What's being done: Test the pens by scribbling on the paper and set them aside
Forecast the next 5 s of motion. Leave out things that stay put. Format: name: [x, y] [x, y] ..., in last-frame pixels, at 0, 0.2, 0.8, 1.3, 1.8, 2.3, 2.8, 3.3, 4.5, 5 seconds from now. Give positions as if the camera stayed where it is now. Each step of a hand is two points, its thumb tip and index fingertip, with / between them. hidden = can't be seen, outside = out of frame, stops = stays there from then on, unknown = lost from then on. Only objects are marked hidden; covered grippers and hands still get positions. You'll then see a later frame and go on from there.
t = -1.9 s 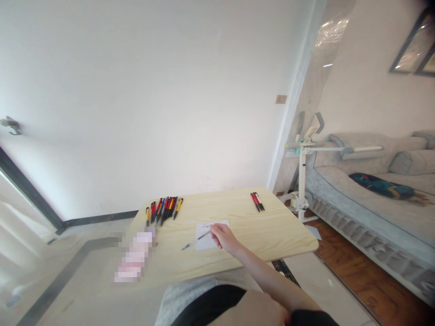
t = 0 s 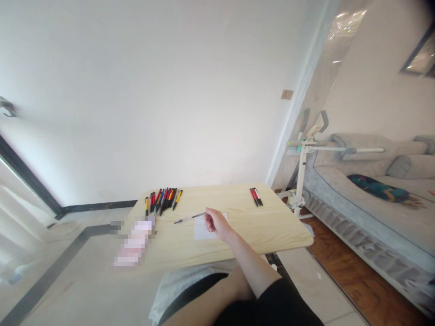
slim clear pen with dark tip: [192, 217] [206, 212] [202, 220] [201, 224] stops
right hand: [207, 208]/[207, 218] [221, 207]/[220, 217] [217, 217]/[217, 229] [219, 221]/[217, 232] [219, 222]/[216, 233] [218, 224]/[215, 230] [224, 220]/[220, 225] [221, 222]/[218, 232] [220, 223]/[216, 227] [220, 223]/[216, 231]

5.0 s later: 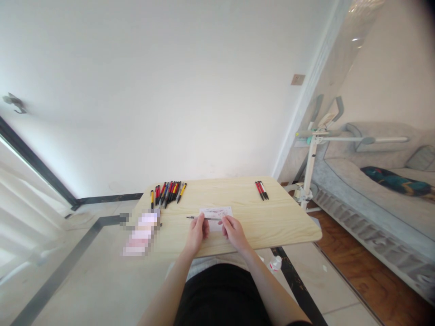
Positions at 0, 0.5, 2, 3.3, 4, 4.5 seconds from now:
right hand: [224, 218]/[220, 226] [224, 219]/[221, 223] [224, 219]/[221, 224] [223, 218]/[220, 225] [223, 221]/[221, 217] [223, 220]/[221, 224]

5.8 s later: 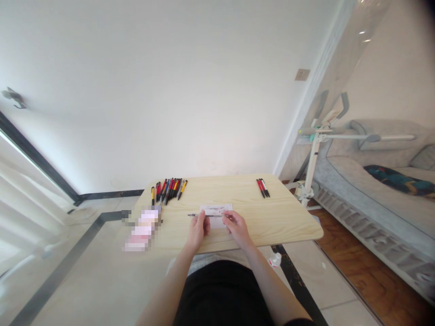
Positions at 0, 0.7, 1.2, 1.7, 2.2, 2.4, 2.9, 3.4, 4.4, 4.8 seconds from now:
left hand: [203, 211]/[208, 226] [203, 212]/[208, 227] [203, 212]/[208, 227] [203, 212]/[208, 227] [206, 213]/[209, 225] [207, 213]/[209, 226] [209, 214]/[210, 229] [207, 213]/[211, 220] [210, 214]/[213, 213] [209, 214]/[212, 214]
right hand: [224, 218]/[223, 215] [226, 215]/[223, 225] [226, 215]/[224, 221] [226, 216]/[224, 220] [226, 217]/[223, 219] [225, 217]/[222, 218] [224, 218]/[221, 217] [225, 217]/[222, 217] [226, 215]/[224, 214] [229, 214]/[227, 214]

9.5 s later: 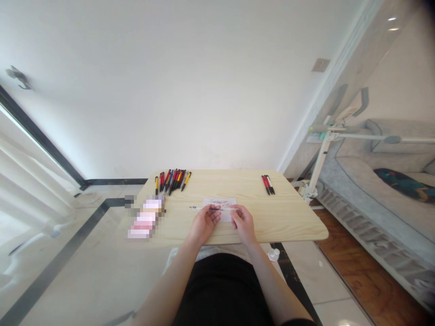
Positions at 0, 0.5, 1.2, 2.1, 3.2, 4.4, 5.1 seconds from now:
right hand: [232, 212]/[232, 208] [233, 211]/[232, 209] [234, 211]/[233, 208] [236, 210]/[238, 209] [232, 211]/[232, 207] [235, 209]/[233, 209] [224, 215]/[223, 217]

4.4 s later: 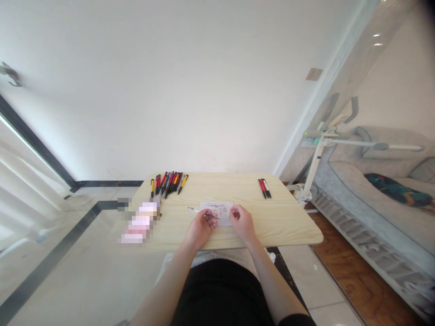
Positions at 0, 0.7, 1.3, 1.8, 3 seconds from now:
right hand: [232, 213]/[230, 213] [221, 219]/[220, 221] [225, 222]/[224, 222] [235, 219]/[235, 217] [226, 212]/[226, 212]

